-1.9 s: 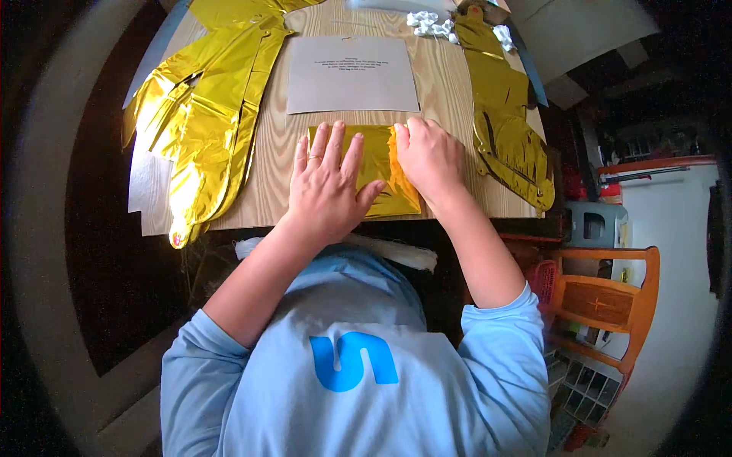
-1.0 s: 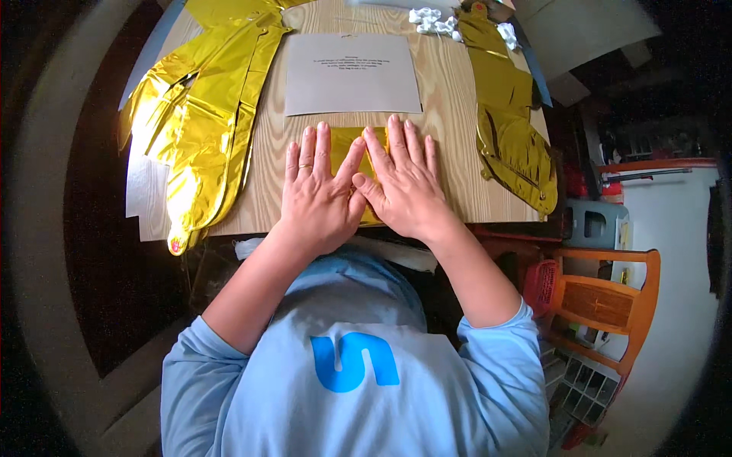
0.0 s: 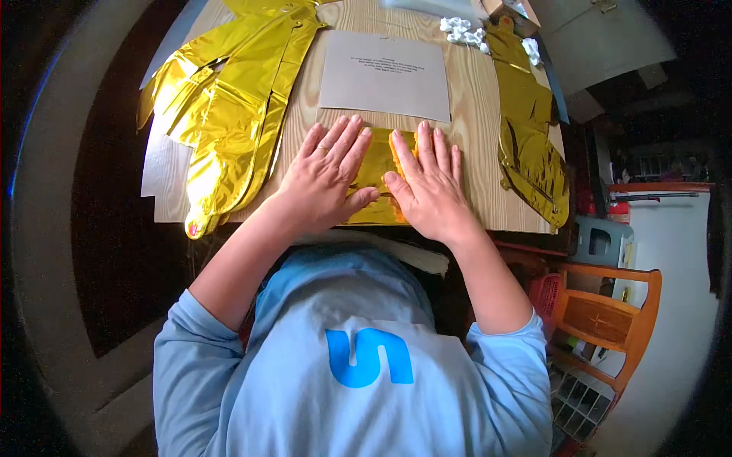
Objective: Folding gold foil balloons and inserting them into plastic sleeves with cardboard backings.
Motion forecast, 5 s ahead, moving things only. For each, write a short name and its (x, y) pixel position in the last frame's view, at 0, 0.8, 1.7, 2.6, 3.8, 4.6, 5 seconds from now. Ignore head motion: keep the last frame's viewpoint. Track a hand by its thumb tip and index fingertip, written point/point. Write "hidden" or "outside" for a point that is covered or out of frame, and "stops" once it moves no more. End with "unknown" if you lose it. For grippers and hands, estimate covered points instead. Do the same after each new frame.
folded gold foil balloon: (377, 177) (383, 179) (393, 171) (393, 181) (402, 185) (392, 181) (392, 179)
left hand: (373, 191)/(365, 131) (330, 193)/(330, 169) (352, 167)/(346, 129) (359, 137)/(353, 104) (355, 133)/(366, 99) (357, 163)/(376, 136) (349, 171)/(363, 142)
right hand: (389, 175)/(400, 133) (395, 181)/(402, 137) (396, 167)/(419, 130) (366, 189)/(384, 139) (374, 189)/(391, 139) (357, 193)/(383, 131) (362, 174)/(378, 125)

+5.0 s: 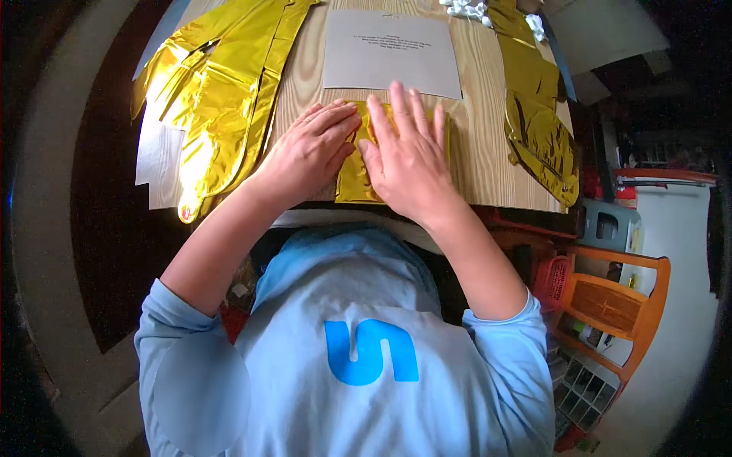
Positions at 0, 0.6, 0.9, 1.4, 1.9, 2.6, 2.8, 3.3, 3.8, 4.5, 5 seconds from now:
left hand: (346, 146)/(360, 115) (331, 213)/(348, 188) (338, 210)/(354, 182) (341, 203)/(352, 182) (347, 199)/(350, 183) (389, 148)/(363, 91) (394, 153)/(361, 92) (394, 163)/(365, 103) (389, 163)/(369, 105) (385, 160)/(371, 105) (375, 163)/(368, 109)
right hand: (359, 148)/(376, 98) (345, 153)/(352, 105) (352, 149)/(353, 105) (349, 150)/(353, 105) (347, 149)/(352, 102) (340, 163)/(349, 103) (342, 152)/(359, 95) (377, 141)/(394, 97) (399, 148)/(421, 107) (425, 140)/(437, 111) (385, 149)/(409, 103)

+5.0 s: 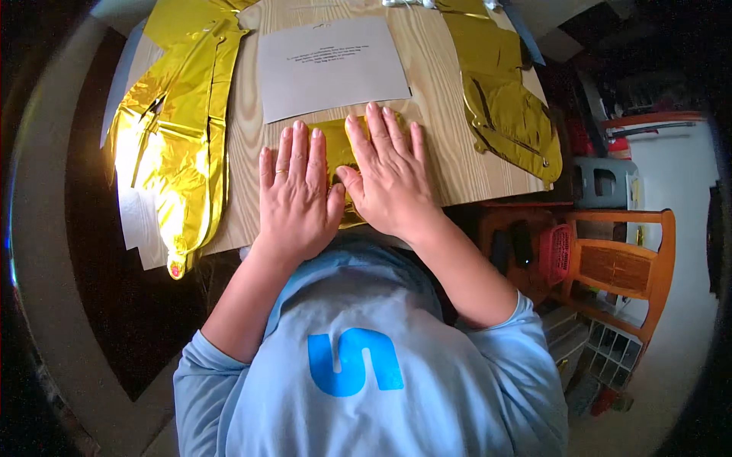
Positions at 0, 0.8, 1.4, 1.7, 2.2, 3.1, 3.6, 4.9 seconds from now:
folded gold foil balloon: (352, 170) (350, 168) (347, 167) (352, 168) (364, 196) (368, 197) (368, 187) (373, 198)
plastic sleeve with cardboard backing: (332, 66) (332, 66) (332, 66) (332, 66) (332, 66) (332, 66) (332, 66) (339, 83)
left hand: (335, 186)/(315, 134) (330, 188)/(325, 143) (353, 188)/(328, 132) (349, 189)/(323, 134) (348, 189)/(332, 149) (348, 154)/(338, 167) (348, 163)/(347, 148) (314, 119)/(309, 106)
right hand: (342, 169)/(356, 116) (347, 165)/(354, 114) (403, 168)/(425, 124) (444, 217)/(442, 227) (382, 227)/(370, 215) (397, 214)/(383, 181) (395, 197)/(388, 166) (396, 194)/(378, 175)

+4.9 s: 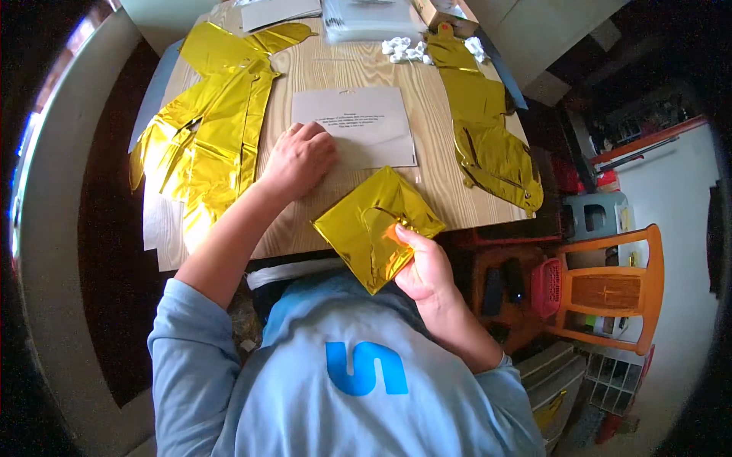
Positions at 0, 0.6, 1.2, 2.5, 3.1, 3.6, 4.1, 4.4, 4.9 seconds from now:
folded gold foil balloon: (379, 227) (390, 220) (382, 190) (383, 179) (393, 191) (386, 189) (382, 186) (382, 188) (373, 186)
plastic sleeve with cardboard backing: (353, 129) (363, 156) (367, 158) (384, 172) (387, 176) (389, 183) (384, 180) (383, 182) (376, 180)
left hand: (332, 158)/(329, 146) (344, 189)/(350, 173) (353, 197)/(363, 177) (362, 134)/(363, 125) (367, 145)/(368, 133) (368, 151)/(370, 137) (380, 203)/(372, 143) (381, 209)/(374, 145) (380, 229)/(352, 168)
right hand: (398, 223)/(383, 208) (404, 218)/(395, 201) (393, 185)/(384, 168) (401, 171)/(394, 157) (401, 207)/(395, 194) (403, 213)/(391, 210) (413, 210)/(404, 215) (433, 189)/(440, 185) (378, 182)/(394, 143)

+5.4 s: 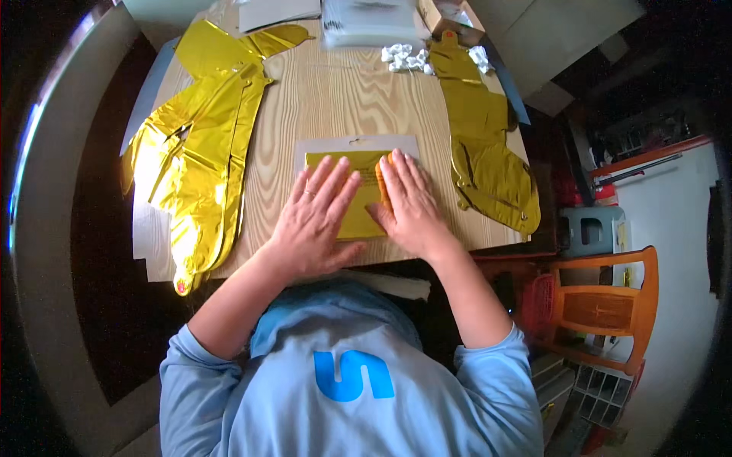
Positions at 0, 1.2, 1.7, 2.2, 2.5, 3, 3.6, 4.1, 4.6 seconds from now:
folded gold foil balloon: (356, 194) (350, 191) (354, 190) (355, 191) (346, 199) stops
thin adhesive liner strip: hidden hidden hidden hidden hidden hidden hidden (391, 278) (310, 279)
left hand: (361, 243)/(353, 175) (351, 241)/(358, 226) (354, 235)/(357, 224) (356, 242)/(355, 226) (351, 247)/(352, 235) (382, 259)/(401, 242) (379, 263)/(402, 243) (380, 272)/(400, 247) (285, 295)/(289, 289)
right hand: (372, 205)/(387, 158) (432, 240)/(439, 237) (412, 233)/(423, 227) (413, 226)/(416, 209) (424, 253)/(425, 234) (423, 259)/(426, 254) (423, 256)/(426, 251) (405, 290)/(415, 286) (408, 255)/(416, 250)

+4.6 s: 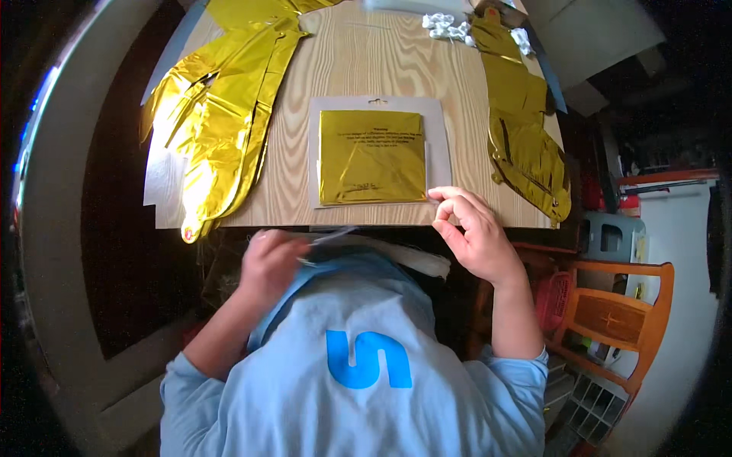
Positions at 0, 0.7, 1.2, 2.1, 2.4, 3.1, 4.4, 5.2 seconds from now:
folded gold foil balloon: (373, 157) (373, 157) (373, 157) (373, 157) (376, 172) (381, 172) (407, 144) hidden
plastic sleeve with cardboard backing: (380, 152) (380, 152) (380, 152) (380, 152) (383, 167) (391, 167) (417, 138) hidden
left hand: (299, 252)/(304, 246) (212, 242)/(212, 232) (206, 273)/(195, 263) (272, 281)/(272, 263) (324, 235)/(326, 219) (358, 235)/(392, 196) (339, 149)/(305, 77) (355, 249)/(372, 238)
right hand: (438, 222)/(447, 217) (442, 238)/(449, 220) (427, 240)/(424, 198) (427, 235)/(422, 196) (429, 233)/(427, 215) (428, 216)/(451, 197) (485, 151)/(481, 140) (581, 248)/(578, 248)

